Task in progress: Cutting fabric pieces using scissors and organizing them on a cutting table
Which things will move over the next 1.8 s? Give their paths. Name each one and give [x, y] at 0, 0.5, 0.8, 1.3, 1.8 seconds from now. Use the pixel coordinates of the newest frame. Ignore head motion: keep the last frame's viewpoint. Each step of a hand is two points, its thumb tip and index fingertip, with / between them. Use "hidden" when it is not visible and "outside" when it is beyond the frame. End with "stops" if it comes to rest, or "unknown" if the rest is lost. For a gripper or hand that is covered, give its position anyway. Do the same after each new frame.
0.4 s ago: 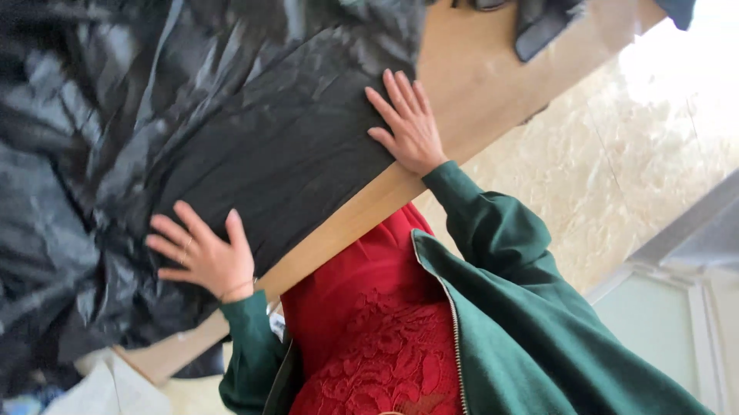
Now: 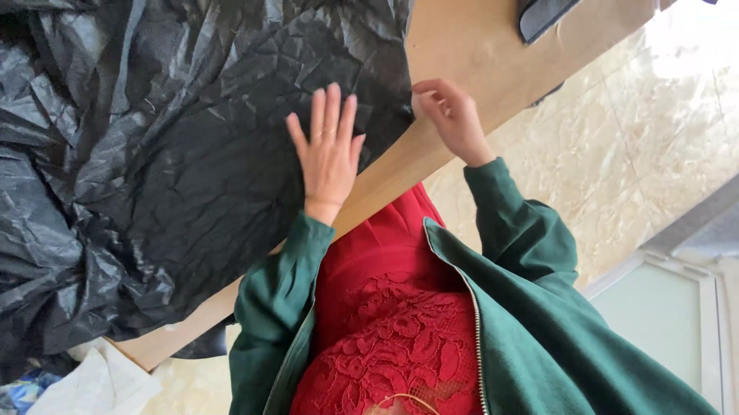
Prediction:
large black fabric sheet: [185, 150] [188, 102] [202, 88] [204, 71] [204, 71]
left hand: [359, 136]/[347, 97] [386, 136]/[360, 84] [391, 140]/[364, 82] [424, 146]/[406, 99] [424, 144]/[408, 97]
right hand: [423, 94]/[412, 92] [396, 127]/[405, 125] [426, 112]/[427, 115] outside outside

